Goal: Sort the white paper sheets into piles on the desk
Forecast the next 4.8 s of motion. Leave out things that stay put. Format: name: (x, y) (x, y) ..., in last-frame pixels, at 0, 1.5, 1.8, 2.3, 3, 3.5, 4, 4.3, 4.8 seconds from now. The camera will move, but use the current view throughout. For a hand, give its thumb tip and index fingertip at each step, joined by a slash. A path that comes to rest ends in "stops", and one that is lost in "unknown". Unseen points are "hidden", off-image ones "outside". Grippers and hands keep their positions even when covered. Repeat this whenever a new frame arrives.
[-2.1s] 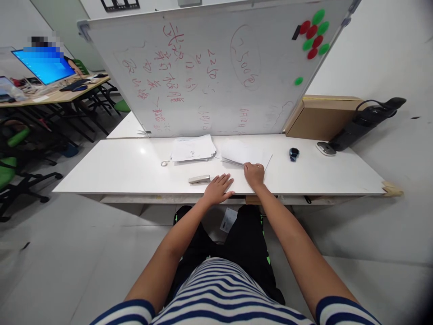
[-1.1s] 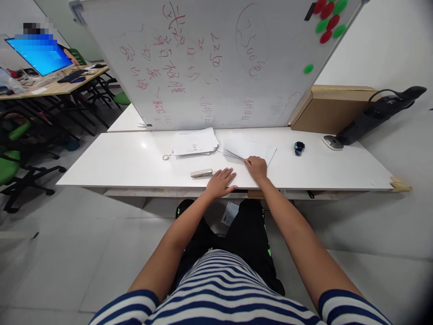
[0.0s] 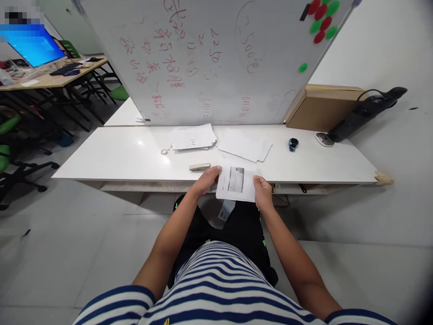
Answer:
white paper sheets with printed picture: (237, 181) (232, 197) (233, 197) (237, 154) (237, 160) (232, 157) (228, 157) (233, 162) (238, 185)
left hand: (220, 165)/(226, 172) (221, 189)/(220, 190) (229, 193)/(226, 187) (229, 155)/(227, 147) (229, 163)/(229, 162) (227, 165)/(226, 166) (230, 170)/(229, 163) (231, 173)/(229, 169) (228, 186)/(226, 183)
right hand: (255, 176)/(251, 179) (246, 199)/(244, 198) (240, 199)/(242, 191) (246, 161)/(244, 157) (238, 163)/(237, 165) (235, 167)/(235, 166) (235, 179)/(234, 180) (250, 180)/(247, 175) (244, 195)/(243, 196)

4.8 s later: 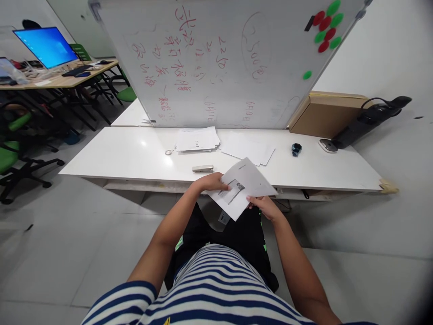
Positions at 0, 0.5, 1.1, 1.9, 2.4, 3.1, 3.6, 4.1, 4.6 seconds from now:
white paper sheets with printed picture: (240, 188) (244, 181) (237, 181) (236, 181) (235, 181) (235, 181) (240, 178) (265, 171) (260, 173)
left hand: (231, 189)/(228, 185) (212, 156)/(212, 159) stops
right hand: (246, 198)/(245, 200) (243, 192)/(242, 193) (235, 191)/(234, 194) (233, 191)/(232, 193) (233, 191)/(231, 193) (232, 191)/(230, 195) (237, 190)/(235, 194) (257, 184)/(252, 188) (253, 186)/(249, 190)

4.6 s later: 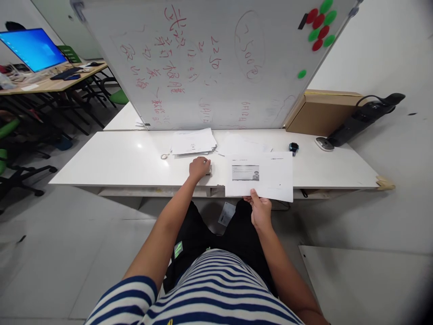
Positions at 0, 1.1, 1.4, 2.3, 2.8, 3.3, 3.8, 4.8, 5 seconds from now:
white paper sheets with printed picture: (258, 175) (206, 139) (192, 141) stops
mostly blank white paper sheet: hidden hidden hidden hidden (244, 155) (246, 149) (247, 150) (248, 182) (248, 182)
right hand: (252, 189)/(248, 194) (207, 143)/(208, 146) (193, 143)/(193, 145) (187, 148)/(186, 149) (232, 157)/(230, 149) (241, 158)/(241, 154) (246, 155)/(246, 156) (258, 189)/(253, 184) (257, 190)/(257, 188)

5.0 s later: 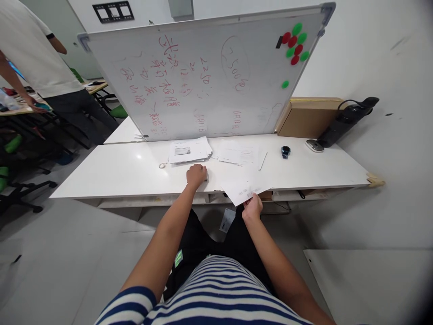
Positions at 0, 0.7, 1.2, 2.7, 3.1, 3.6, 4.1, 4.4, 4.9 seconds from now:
mostly blank white paper sheet: (244, 186) (236, 189) (236, 184) (237, 181) (227, 185) hidden hidden hidden hidden
white paper sheet with text: (238, 153) (238, 153) (238, 153) (241, 143) (246, 167) (237, 183) stops
white paper sheet with text: hidden hidden hidden hidden hidden (243, 156) (243, 156) (242, 155) (240, 147)
left hand: (204, 167)/(203, 170) (216, 187)/(218, 177) (222, 179)/(223, 182) (222, 175)/(217, 168) (216, 171)/(219, 176) (217, 170)/(219, 175) (222, 175)/(220, 174) stops
right hand: (253, 194)/(253, 192) (256, 191)/(254, 188) (241, 175)/(245, 163) (255, 145)/(254, 145) (250, 148)/(249, 148) (236, 172)/(236, 169) (238, 164)/(239, 158) (239, 165)/(239, 165) (251, 151)/(249, 151)

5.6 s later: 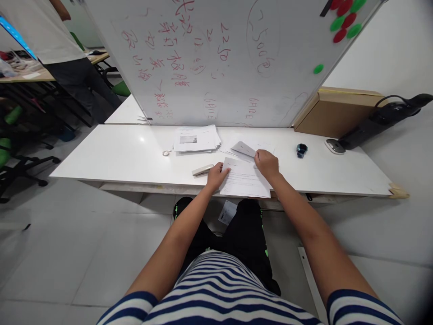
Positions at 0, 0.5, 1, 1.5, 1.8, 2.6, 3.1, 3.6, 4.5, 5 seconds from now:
white paper sheet with text: (248, 151) (250, 150) (249, 144) (266, 163) (248, 180) (246, 180) (237, 170) (243, 172) (251, 191) (244, 195)
left hand: (229, 169)/(227, 169) (229, 169)/(227, 169) (229, 169)/(227, 169) (228, 168)/(227, 168) (224, 165)/(226, 169) (229, 171)/(228, 169) (222, 166)/(223, 163) (231, 169)/(231, 165) (223, 172)/(215, 159) (206, 167)/(210, 169)
right hand: (259, 155)/(256, 154) (250, 159)/(248, 160) (259, 147)/(257, 147) (272, 147)/(269, 148) (248, 165)/(248, 165) (260, 182)/(271, 171) (253, 169)/(258, 169) (253, 173)/(253, 170) (261, 201)/(262, 196) (255, 202)/(254, 201)

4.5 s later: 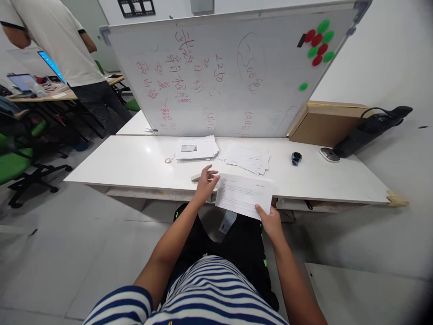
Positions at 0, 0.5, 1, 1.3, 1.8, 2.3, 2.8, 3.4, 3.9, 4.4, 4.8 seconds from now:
white paper sheet with text: (244, 195) (237, 198) (230, 195) (229, 195) (229, 196) (227, 195) (227, 195) (227, 193) (228, 191) (228, 192) (244, 192)
left hand: (218, 176)/(212, 165) (204, 173)/(208, 175) (205, 174)/(208, 176) (206, 175)/(208, 177) (206, 175)/(209, 176) (206, 175)/(208, 177) (216, 163)/(214, 166) (216, 166)/(215, 166) (218, 169)/(215, 165) (216, 164)/(215, 167) (201, 166)/(205, 168)
right hand: (256, 206)/(257, 202) (249, 206)/(249, 206) (241, 202)/(242, 203) (240, 203)/(241, 203) (240, 203)/(241, 203) (238, 202)/(239, 202) (237, 201)/(238, 202) (238, 201)/(239, 202) (238, 199)/(240, 201) (238, 200)/(239, 202) (256, 199)/(258, 197)

